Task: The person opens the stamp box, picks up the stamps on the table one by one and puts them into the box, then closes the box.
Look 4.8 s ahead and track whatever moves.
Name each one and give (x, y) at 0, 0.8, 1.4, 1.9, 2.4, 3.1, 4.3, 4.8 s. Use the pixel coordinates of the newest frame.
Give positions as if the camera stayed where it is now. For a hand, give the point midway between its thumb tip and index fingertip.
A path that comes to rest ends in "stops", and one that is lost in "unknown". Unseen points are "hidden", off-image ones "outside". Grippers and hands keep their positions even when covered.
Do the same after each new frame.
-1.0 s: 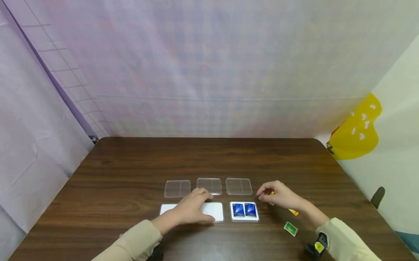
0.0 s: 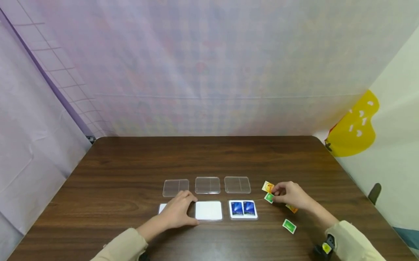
green stamp: (269, 198) (269, 199) (270, 200) (270, 200) (271, 200) (270, 201) (267, 196) (259, 194)
right hand: (275, 194) (275, 198) (276, 199) (276, 200) (277, 198) (277, 196) (274, 191) (267, 189)

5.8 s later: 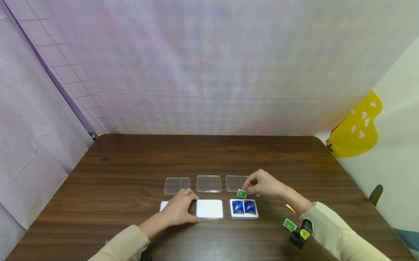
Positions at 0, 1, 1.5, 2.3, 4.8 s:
green stamp: (242, 194) (220, 199) (209, 206) (205, 207) (203, 208)
right hand: (250, 190) (229, 195) (218, 202) (214, 201) (212, 199)

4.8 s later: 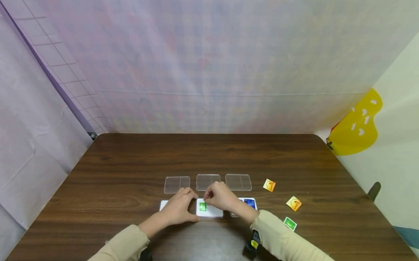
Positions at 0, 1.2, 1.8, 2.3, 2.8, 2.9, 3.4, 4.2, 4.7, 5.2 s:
green stamp: (290, 223) (290, 223) (290, 223) (290, 223) (289, 223) (289, 223) (288, 224) (289, 224) (290, 226) (282, 219)
right hand: (212, 198) (249, 193) (273, 200) (290, 214) (294, 219) (294, 220) (293, 220) (294, 219) (294, 218) (288, 214)

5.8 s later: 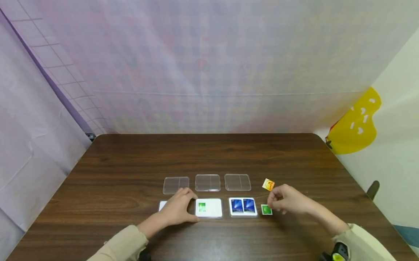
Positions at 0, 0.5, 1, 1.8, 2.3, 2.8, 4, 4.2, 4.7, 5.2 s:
green stamp: (266, 210) (251, 204) (239, 199) (218, 203) (215, 206) stops
right hand: (273, 204) (259, 198) (248, 195) (227, 198) (223, 200) (223, 200) (230, 196) (239, 194) (265, 184) (276, 182)

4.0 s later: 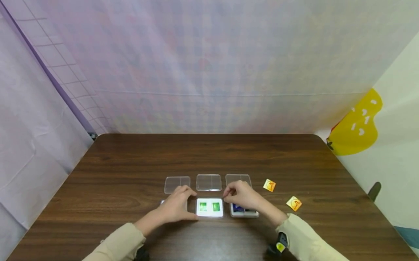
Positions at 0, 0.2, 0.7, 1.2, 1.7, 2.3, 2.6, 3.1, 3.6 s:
left hand: (204, 204) (195, 203) (177, 206) (175, 207) stops
right hand: (231, 196) (240, 194) (266, 184) (277, 183) (275, 185) (275, 184) (275, 185) (278, 183) (277, 179)

